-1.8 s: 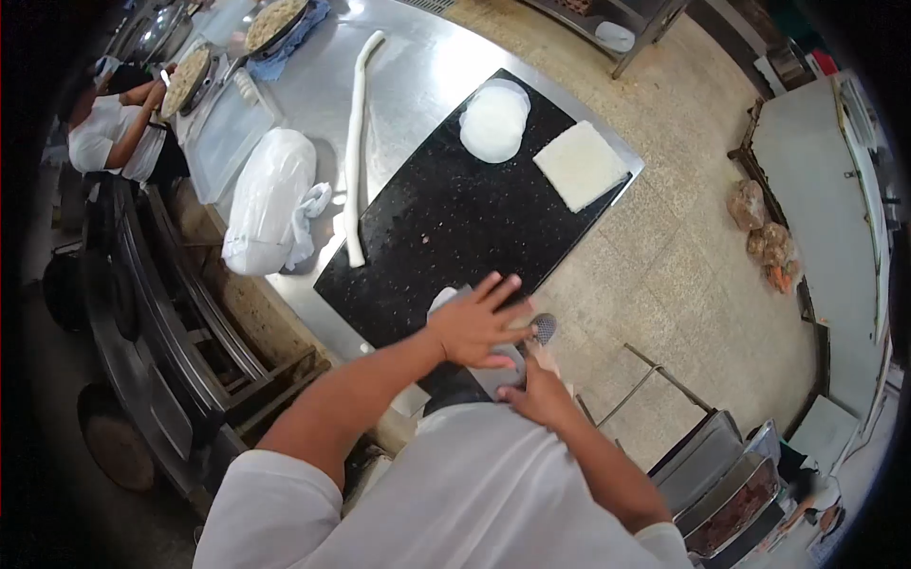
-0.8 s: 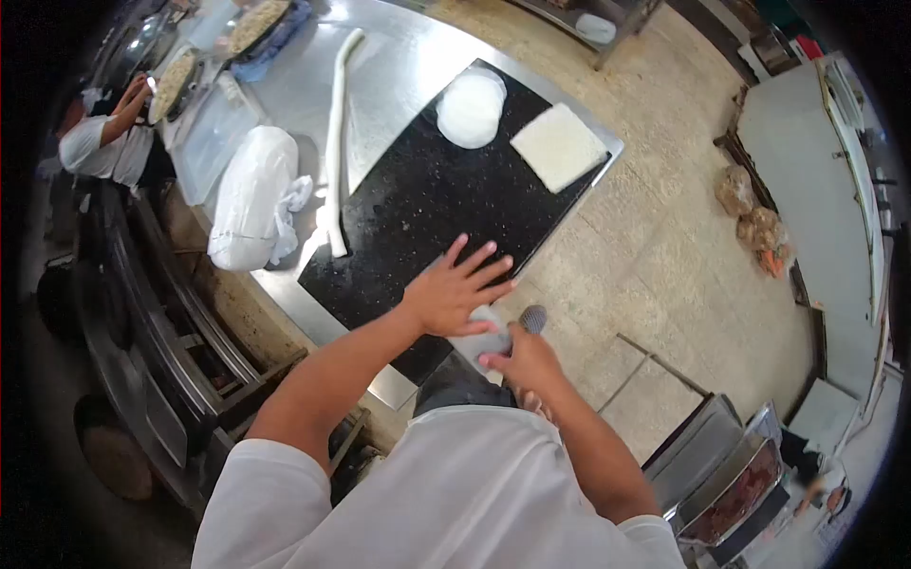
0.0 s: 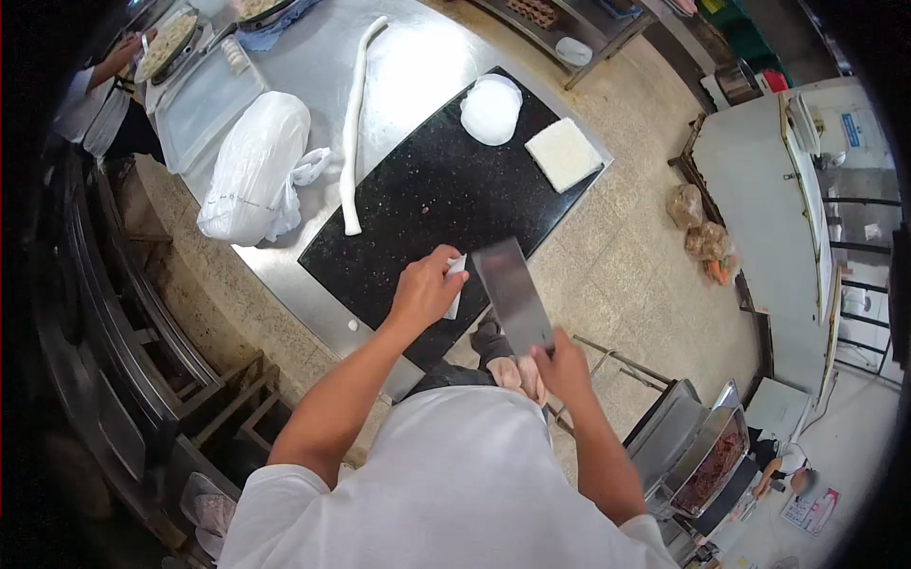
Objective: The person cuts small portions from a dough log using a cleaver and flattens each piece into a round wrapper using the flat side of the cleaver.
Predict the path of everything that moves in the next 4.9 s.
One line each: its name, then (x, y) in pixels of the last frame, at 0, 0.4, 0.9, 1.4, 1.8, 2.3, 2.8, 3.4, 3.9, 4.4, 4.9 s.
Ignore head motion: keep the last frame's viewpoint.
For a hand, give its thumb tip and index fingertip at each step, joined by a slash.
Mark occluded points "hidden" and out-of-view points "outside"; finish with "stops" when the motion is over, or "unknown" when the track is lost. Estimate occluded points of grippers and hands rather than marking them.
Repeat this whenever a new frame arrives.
steel cleaver: (514, 299) (464, 311) (565, 203) (478, 199) (405, 239) (613, 253) (487, 322) (475, 325) (484, 331) (490, 323) (472, 315)
white dough wrapper: (453, 287) (457, 289) (483, 126) stops
white dough wrapper: hidden hidden hidden hidden (333, 234) hidden hidden hidden (438, 290) stops
left hand: (464, 270)/(453, 254) (466, 273)/(460, 254) (449, 149)/(429, 125) (351, 221)/(336, 216) (337, 231)/(330, 226) (490, 301)/(491, 261) (502, 302)/(511, 262) (489, 336)/(512, 303) (503, 336)/(522, 304) (511, 335)/(528, 303) (483, 317)/(507, 281)
right hand: (531, 348)/(546, 334) (490, 331)/(497, 312) (588, 242)/(588, 246) (514, 241)/(517, 235) (457, 270)/(459, 259) (621, 282)/(607, 287) (512, 325)/(517, 321) (486, 342)/(503, 310) (492, 355)/(513, 328) (498, 359)/(520, 331) (481, 333)/(493, 309)

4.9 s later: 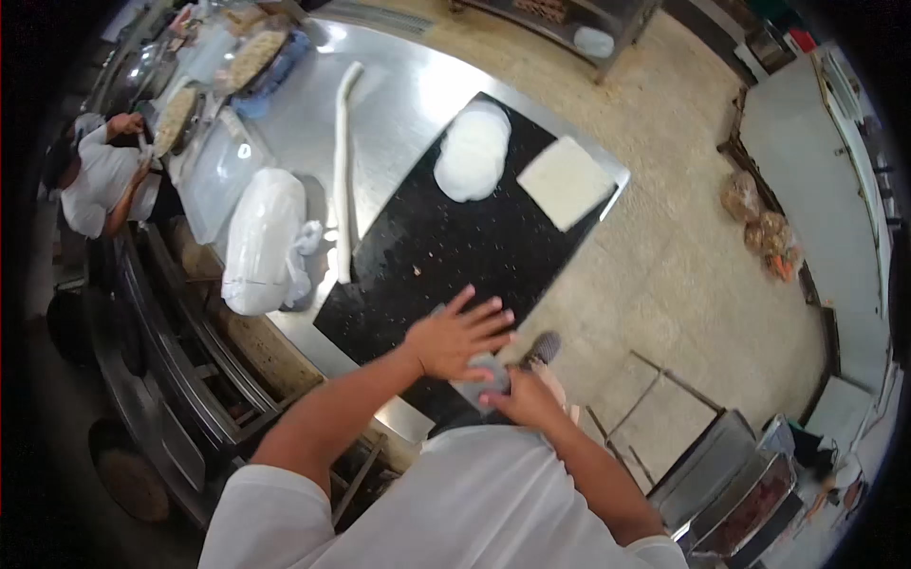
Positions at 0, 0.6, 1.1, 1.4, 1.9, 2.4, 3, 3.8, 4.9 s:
steel cleaver: (477, 370) (509, 352) (505, 405) (479, 308) (512, 343) (567, 203) (414, 337) (544, 355) (478, 387)
long dough log: (342, 171) (342, 171) (342, 171) (342, 171) (342, 171) (339, 171) (403, 238) (397, 225) (397, 225)
white dough wrapper: (446, 344) (446, 344) (453, 362) (452, 344) (474, 220) (461, 181) stops
left hand: (486, 372)/(511, 334) (526, 355)/(550, 317) (476, 345)/(458, 331) (449, 334)/(444, 317) (445, 203)/(441, 189) (347, 260)/(317, 257) (350, 335)/(338, 327) (467, 381)/(460, 349) (495, 405)/(516, 370)
right hand: (485, 388)/(504, 359) (514, 382)/(540, 357) (527, 446)/(545, 427) (504, 353)/(522, 336) (555, 373)/(565, 357) (573, 244)/(573, 251) (453, 379)/(460, 371) (572, 407)/(579, 402) (494, 409)/(510, 376)

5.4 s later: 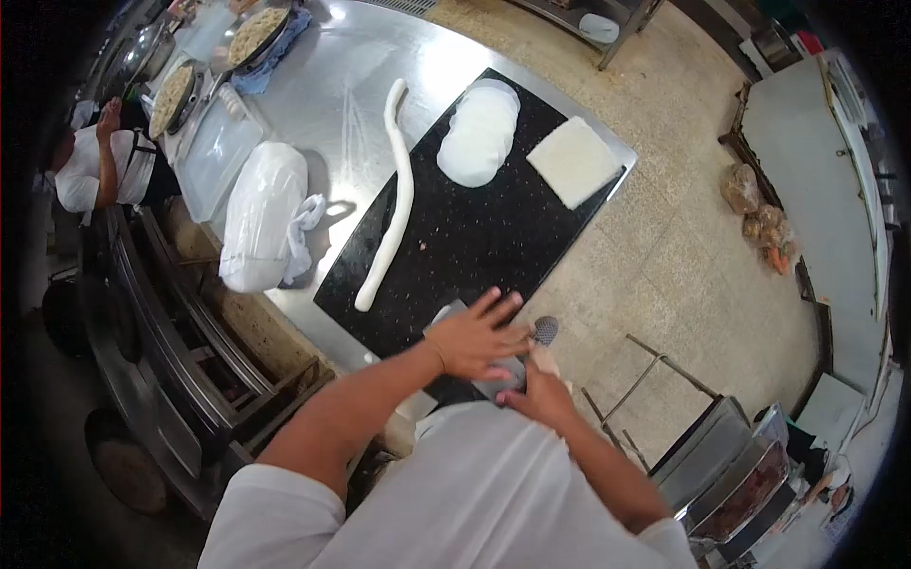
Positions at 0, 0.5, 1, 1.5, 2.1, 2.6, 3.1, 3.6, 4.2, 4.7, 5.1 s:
steel cleaver: (485, 360) (495, 357) (499, 359) (484, 356) (510, 379) (448, 304) (563, 281) (580, 207) (364, 330) (535, 319) (582, 180)
long dough log: (403, 199) (403, 199) (403, 199) (403, 199) (403, 199) (403, 199) (403, 199) (405, 198) (386, 209) stops
white dough wrapper: hidden (449, 317) (449, 317) (454, 329) (460, 344) (452, 331) (461, 164) stops
left hand: (505, 371)/(526, 334) (515, 367)/(535, 332) (515, 349)/(533, 310) (506, 342)/(524, 300) (498, 337)/(469, 320) (447, 330)/(441, 312) (436, 171)/(424, 160) (374, 298)/(355, 289) (355, 316)/(343, 308) (463, 356)/(457, 330) (503, 328)/(499, 284)
right hand: (498, 387)/(523, 353) (507, 386)/(531, 356) (508, 389)/(527, 358) (493, 384)/(515, 354) (527, 419)/(550, 397) (491, 346)/(507, 329) (598, 327)/(609, 312) (585, 251)/(581, 252) (412, 354)/(418, 350) (571, 365)/(577, 358) (590, 219)/(586, 228)

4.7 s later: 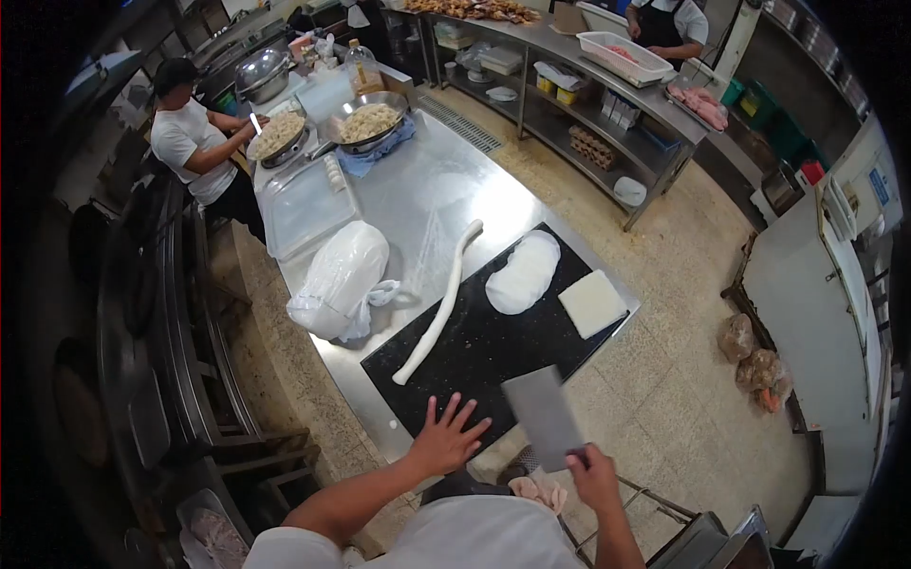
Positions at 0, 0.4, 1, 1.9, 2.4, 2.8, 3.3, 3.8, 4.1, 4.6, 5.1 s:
steel cleaver: (544, 417) (596, 318) (492, 410) (498, 403) (504, 406) (508, 428) (518, 433) (505, 422) (531, 407) (506, 388) (538, 411)
white dough wrapper: hidden hidden (479, 419) (479, 419) (479, 419) (479, 419) (479, 419) (479, 419) (479, 419) (473, 417) (510, 313)
left hand: (477, 441)/(476, 418) (517, 421)/(520, 386) (521, 407)/(535, 371) (517, 420)/(538, 391) (526, 418)/(545, 387) (531, 445)/(550, 416) (537, 448)/(558, 417) (523, 430)/(545, 399) (547, 382)/(546, 347) (479, 407)/(477, 392) (487, 294)/(486, 284)
right hand: (568, 455)/(574, 452) (597, 349)/(593, 356) (513, 437)/(523, 438) (512, 440)/(537, 421) (520, 441)/(544, 419) (518, 463)/(544, 449) (518, 465)/(541, 455) (510, 453)/(533, 441) (521, 448)/(547, 437) (519, 428)/(536, 419) (567, 446)/(573, 436)

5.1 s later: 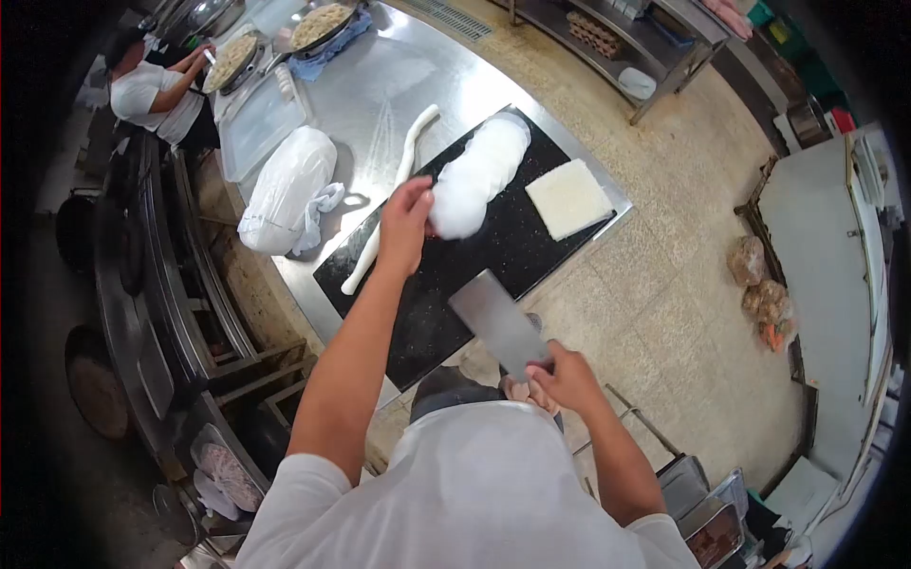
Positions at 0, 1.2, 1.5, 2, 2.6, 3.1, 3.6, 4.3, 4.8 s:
steel cleaver: (500, 323) (390, 317) (504, 343) (520, 271) (443, 364) (445, 358) (444, 356) (450, 333) (465, 385)
white dough wrapper: (455, 211) (454, 185) stops
white dough wrapper: hidden (335, 295) hidden hidden hidden hidden hidden (422, 344) (426, 340)
left hand: (429, 189)/(430, 177) (343, 290)/(336, 291) (430, 353)/(430, 327) (469, 325)/(472, 281) (454, 370)/(479, 339) (460, 368)/(486, 335) (465, 361)/(490, 326) (470, 348)/(493, 312) (461, 349)/(443, 324)
right hand: (530, 368)/(540, 355) (427, 353)/(432, 346) (522, 391)/(531, 393) (527, 311)/(529, 318) (457, 396)/(474, 366) (450, 398)/(477, 377) (456, 396)/(482, 370) (458, 374)/(488, 352) (464, 427)/(489, 410)

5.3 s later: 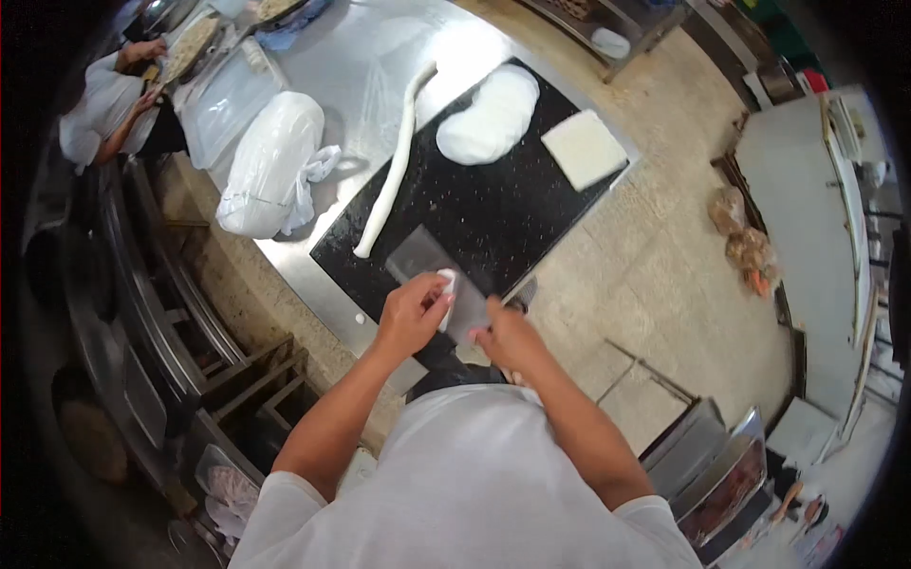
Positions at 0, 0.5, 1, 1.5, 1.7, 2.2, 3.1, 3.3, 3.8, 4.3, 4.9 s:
steel cleaver: (441, 282) (546, 250) (537, 216) (371, 290) (434, 307) (601, 160) (468, 342) (475, 297) (486, 289) (494, 286) (507, 283)
long dough log: (399, 161) (399, 161) (402, 159) (383, 176) (380, 166) stops
white dough wrapper: (447, 297) (464, 142) stops
white dough wrapper: hidden hidden hidden (339, 278) hidden hidden hidden (453, 306) stops
left hand: (450, 295)/(445, 276) (430, 141)/(417, 126) (372, 240)/(353, 232) (352, 270)/(341, 266) (345, 273)/(339, 282) (497, 304)/(501, 262) (488, 339)/(514, 303) (491, 309)/(520, 277) (511, 302)/(531, 262) (523, 298)/(538, 258) (532, 284)/(548, 240)
right hand: (478, 324)/(494, 306) (579, 296)/(587, 291) (546, 261)/(547, 266) (425, 324)/(427, 320) (483, 345)/(488, 340) (602, 196)/(591, 206) (486, 361)/(504, 326) (488, 333)/(515, 309) (503, 329)/(532, 303) (512, 330)/(539, 301) (520, 319)/(545, 295)

